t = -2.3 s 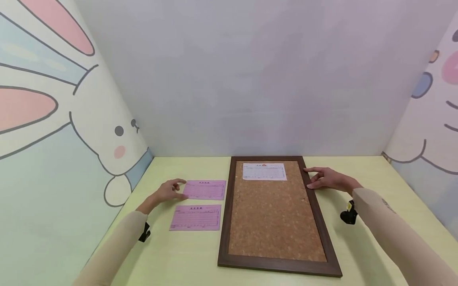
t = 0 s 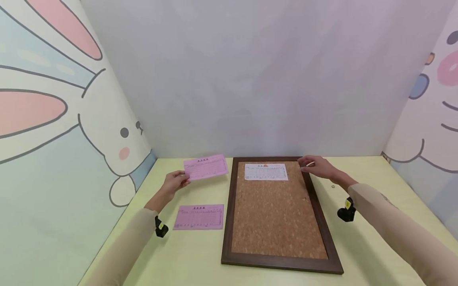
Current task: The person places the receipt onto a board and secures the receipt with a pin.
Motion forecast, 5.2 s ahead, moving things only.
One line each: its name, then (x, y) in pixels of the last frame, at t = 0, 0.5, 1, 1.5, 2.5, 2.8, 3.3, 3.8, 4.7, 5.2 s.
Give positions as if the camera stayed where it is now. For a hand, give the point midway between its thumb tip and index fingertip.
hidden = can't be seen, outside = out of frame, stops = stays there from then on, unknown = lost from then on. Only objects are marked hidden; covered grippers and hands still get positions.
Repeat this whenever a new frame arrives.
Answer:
pink paper receipt: (206, 168) (229, 163) (244, 168) (260, 184) (266, 193) stops
green push pin: (333, 186) (333, 186) (333, 186) (333, 186) (333, 186) (333, 186) (333, 186) (333, 186) (325, 185) (298, 182)
left hand: (186, 176) (209, 172) (224, 175) (240, 188) (244, 196) stops
right hand: (302, 167) (269, 167) (264, 170) (281, 180) (289, 191) (289, 191) (309, 182) unknown

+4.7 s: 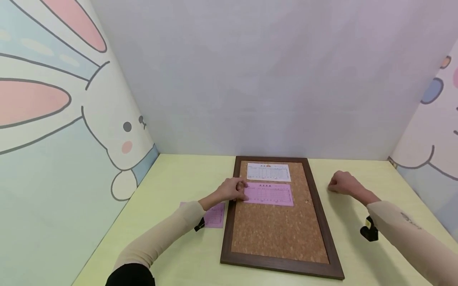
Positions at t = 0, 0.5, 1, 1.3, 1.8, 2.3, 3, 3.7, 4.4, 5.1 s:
green push pin: (329, 188) (301, 184) (278, 189) (274, 192) (279, 192) (280, 192) (281, 183) (280, 180) (266, 179) (259, 180)
right hand: (337, 191) (306, 187) (279, 193) (276, 195) (280, 197) (281, 195) (283, 184) (283, 182) (268, 181) (261, 180)

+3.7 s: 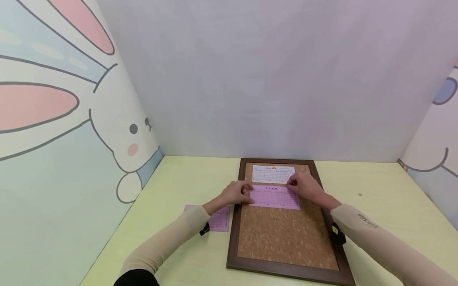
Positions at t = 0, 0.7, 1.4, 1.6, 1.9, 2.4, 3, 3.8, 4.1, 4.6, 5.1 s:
green push pin: (287, 186) (273, 185) (265, 185) (274, 185) (285, 184) (287, 186) (289, 184) (287, 188) stops
right hand: (290, 188) (274, 186) (267, 186) (275, 186) (287, 185) (289, 188) (292, 186) (289, 189) stops

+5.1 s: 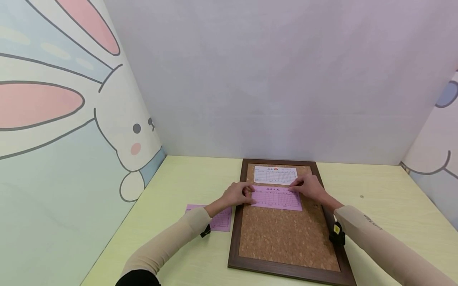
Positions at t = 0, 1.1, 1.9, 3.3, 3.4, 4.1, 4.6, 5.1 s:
green push pin: (290, 189) (291, 187) (290, 188) (275, 191) stops
right hand: (292, 190) (294, 190) (291, 190) (277, 193) stops

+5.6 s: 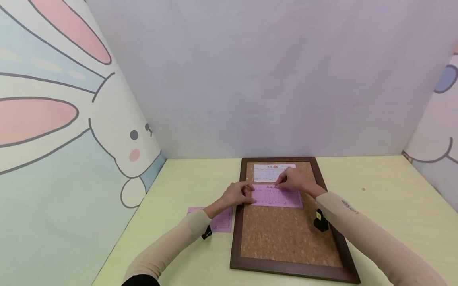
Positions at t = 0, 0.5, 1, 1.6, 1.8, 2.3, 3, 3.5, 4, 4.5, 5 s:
pink paper receipt: (220, 222) (220, 222) (220, 222) (220, 222) (220, 222) (209, 222) (202, 220) (207, 211) (235, 212) (256, 213) (265, 214)
left hand: (255, 199) (255, 200) (225, 204) (191, 218) (191, 219) (190, 218) (184, 212) (189, 206) (218, 206) (235, 209) (242, 211)
right hand: (278, 189) (283, 190) (317, 190) (329, 194) (327, 193) (328, 193) (327, 192) (311, 187) (272, 201) (283, 204) (289, 214)

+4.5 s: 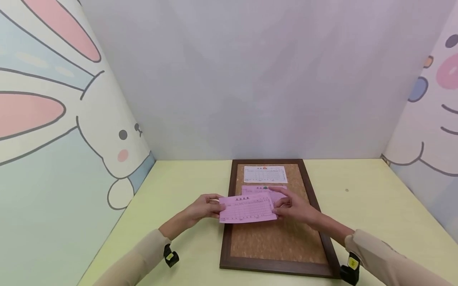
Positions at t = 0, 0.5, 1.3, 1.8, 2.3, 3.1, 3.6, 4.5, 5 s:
pink paper receipt: (248, 208) (256, 210) (264, 214) (267, 219) (270, 223) (269, 225) (269, 225) (269, 222) (271, 222)
small push pin: (347, 190) (347, 190) (347, 190) (347, 190) (347, 190) (347, 190) (342, 189) (334, 188) (335, 191)
left hand: (226, 208) (232, 210) (239, 216) (240, 219) (245, 228) stops
right hand: (271, 203) (277, 213) (287, 217) (288, 223) (291, 227) (296, 221) (348, 185) (340, 190) (339, 193)

